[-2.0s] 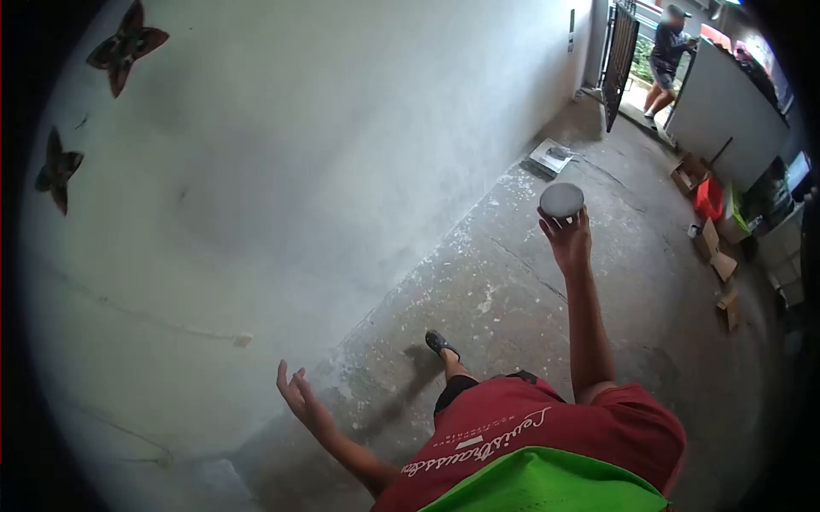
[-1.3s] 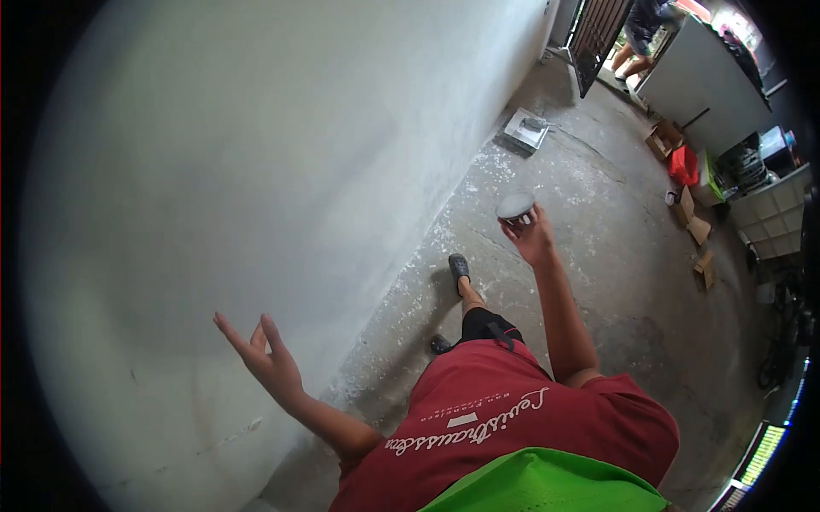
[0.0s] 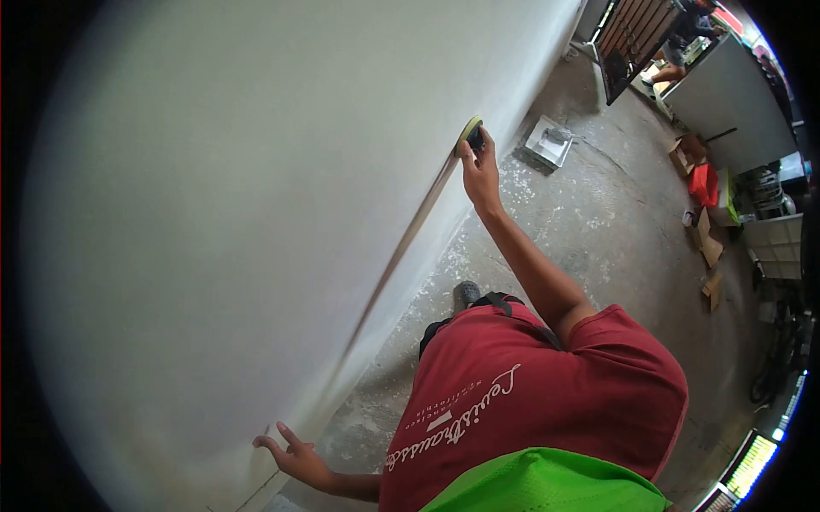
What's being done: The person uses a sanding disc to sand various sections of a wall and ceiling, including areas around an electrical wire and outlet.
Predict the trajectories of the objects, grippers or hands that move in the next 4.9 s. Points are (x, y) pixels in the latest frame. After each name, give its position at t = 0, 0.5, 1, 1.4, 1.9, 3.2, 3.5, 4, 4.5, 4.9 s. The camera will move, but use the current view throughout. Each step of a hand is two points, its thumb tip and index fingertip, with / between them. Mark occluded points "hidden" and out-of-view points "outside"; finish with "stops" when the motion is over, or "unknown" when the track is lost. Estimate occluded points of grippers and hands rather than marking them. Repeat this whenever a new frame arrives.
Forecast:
round black and yellow sanding disc: (471, 136) (474, 142) (403, 284) (326, 469) (325, 501) outside outside outside outside (247, 511)
left hand: (280, 425)/(255, 436) (295, 434)/(256, 442) (362, 497)/(341, 499) outside/(357, 510) outside outside outside outside outside outside/(249, 509)
right hand: (464, 145)/(479, 130) (474, 146)/(463, 143) (409, 274)/(400, 278) (324, 464)/(329, 469) (315, 499)/(320, 496) outside outside outside outside outside

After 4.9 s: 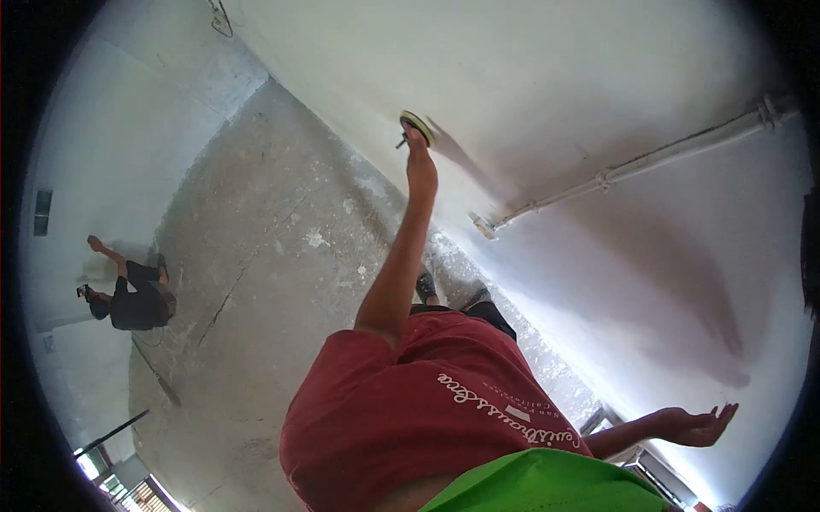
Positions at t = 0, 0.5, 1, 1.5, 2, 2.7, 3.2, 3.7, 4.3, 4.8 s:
round black and yellow sanding disc: (418, 129) (427, 143) (461, 171) (467, 179) (453, 171) (470, 180) (463, 179) (441, 162) (441, 160) (431, 149)
left hand: (416, 133)/(406, 124) (427, 145)/(416, 137) (463, 182)/(447, 167) (467, 188)/(452, 173) (449, 175)/(444, 168) (443, 176)/(443, 168) (459, 181)/(448, 169) (429, 158)/(427, 158) (435, 160)/(430, 158) (436, 154)/(422, 143)
right hand: (717, 423)/(733, 408) (713, 434)/(722, 427) (664, 387)/(684, 369) (657, 384)/(676, 359) (649, 383)/(669, 353) (646, 368)/(659, 331) (498, 347)/(487, 313) (584, 476)/(583, 469) (508, 384)/(501, 381) (532, 320)/(536, 326)

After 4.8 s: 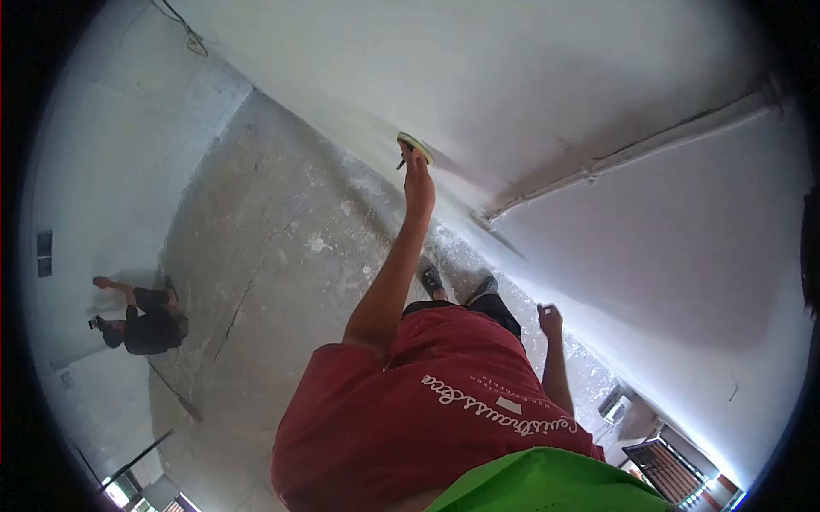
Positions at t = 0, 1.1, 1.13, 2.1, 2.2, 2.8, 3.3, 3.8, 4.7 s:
round black and yellow sanding disc: (414, 148) (430, 172) (425, 170) (461, 204) (448, 207) (500, 346) (455, 359) (346, 305) (227, 142)
left hand: (418, 153)/(405, 143) (419, 171)/(418, 165) (415, 168)/(416, 163) (449, 207)/(449, 197) (437, 214)/(438, 204) (462, 340)/(494, 330) (416, 359)/(446, 342) (278, 326)/(304, 301) (179, 244)/(205, 235)
right hand: (538, 308)/(543, 313) (529, 311)/(530, 318) (528, 312)/(529, 318) (529, 332)/(530, 338) (532, 334)/(532, 338) (538, 356)/(516, 346) (488, 355)/(447, 349) (366, 306)/(343, 297) (236, 125)/(227, 135)

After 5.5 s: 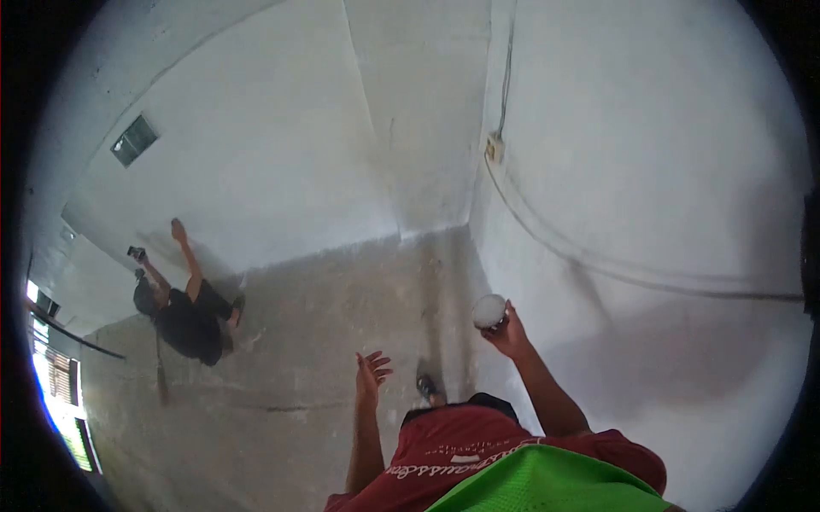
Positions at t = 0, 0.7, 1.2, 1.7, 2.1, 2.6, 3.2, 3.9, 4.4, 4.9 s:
round black and yellow sanding disc: (489, 312) (454, 190) (466, 69) (454, 54) (456, 53) (471, 52) (463, 62) (446, 78) (449, 91) (444, 97)
left hand: (357, 350)/(382, 349) (368, 215)/(384, 227) (347, 180)/(361, 192) (317, 145)/(331, 157) (326, 142)/(340, 155) (352, 128)/(364, 142) (371, 120)/(382, 134) (360, 127)/(371, 137) stops
right hand: (510, 299)/(491, 302) (469, 181)/(458, 185) (464, 63)/(470, 72) (447, 51)/(463, 54) (449, 52)/(467, 51) (459, 55)/(477, 50) (451, 66)/(469, 59) (437, 81)/(453, 76) (445, 90)/(458, 94) (447, 100)/(446, 103)

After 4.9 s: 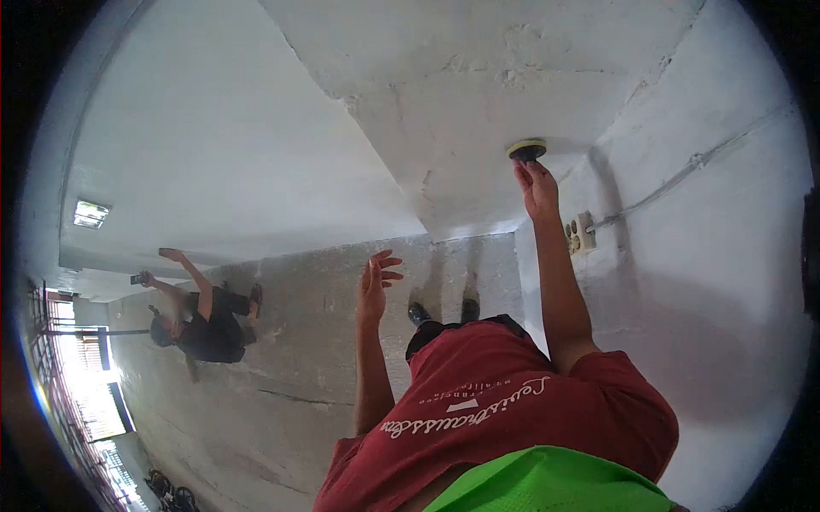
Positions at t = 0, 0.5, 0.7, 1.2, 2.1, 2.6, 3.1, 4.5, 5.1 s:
round black and yellow sanding disc: (525, 150) (491, 132) (488, 138) (430, 115) (408, 130) (456, 140) (551, 144) (622, 40) (613, 63)
left hand: (372, 259)/(391, 251) (372, 262)/(392, 254) (370, 265)/(389, 256) (367, 264)/(386, 256) (357, 270)/(378, 260) (358, 267)/(379, 257) (382, 255)/(404, 247) (372, 277)/(397, 267) (364, 282)/(386, 272)
right hand: (531, 161)/(526, 160) (509, 148)/(501, 150) (496, 153)/(486, 154) (426, 130)/(414, 137) (407, 132)/(404, 157) (458, 144)/(444, 169) (538, 158)/(539, 170) (617, 52)/(621, 79) (599, 74)/(600, 100)

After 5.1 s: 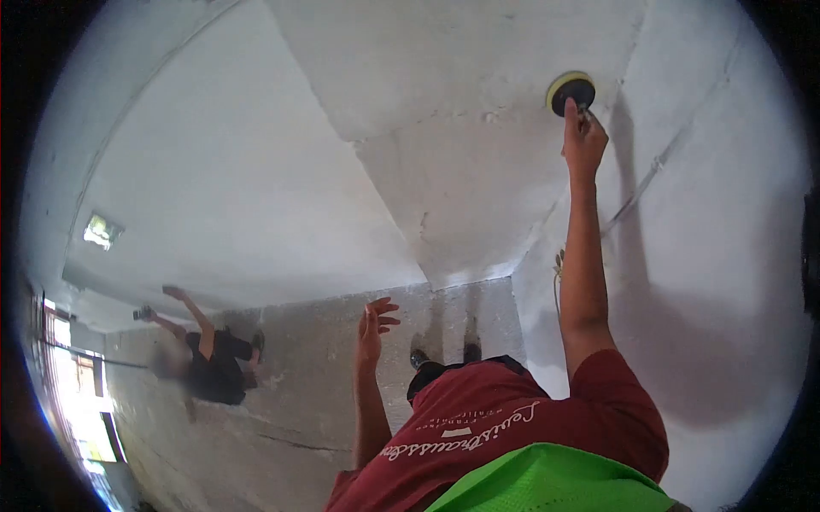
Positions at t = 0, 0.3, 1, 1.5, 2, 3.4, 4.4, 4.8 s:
round black and yellow sanding disc: (570, 93) (555, 125) (429, 266) (424, 271) (392, 277) (324, 189) (327, 193) (331, 192)
left hand: (368, 306)/(389, 299) (375, 300)/(395, 292) (432, 297)/(434, 288) (422, 300)/(422, 293) (390, 296)/(398, 296) (320, 190)/(341, 204) (324, 193)/(342, 203) (328, 192)/(346, 201)
right hand: (558, 105)/(563, 128) (553, 134)/(548, 157) (435, 282)/(419, 283) (423, 295)/(415, 288) (392, 291)/(388, 295) (491, 322)/(495, 329) (493, 327)/(496, 334) (496, 332)/(499, 339)

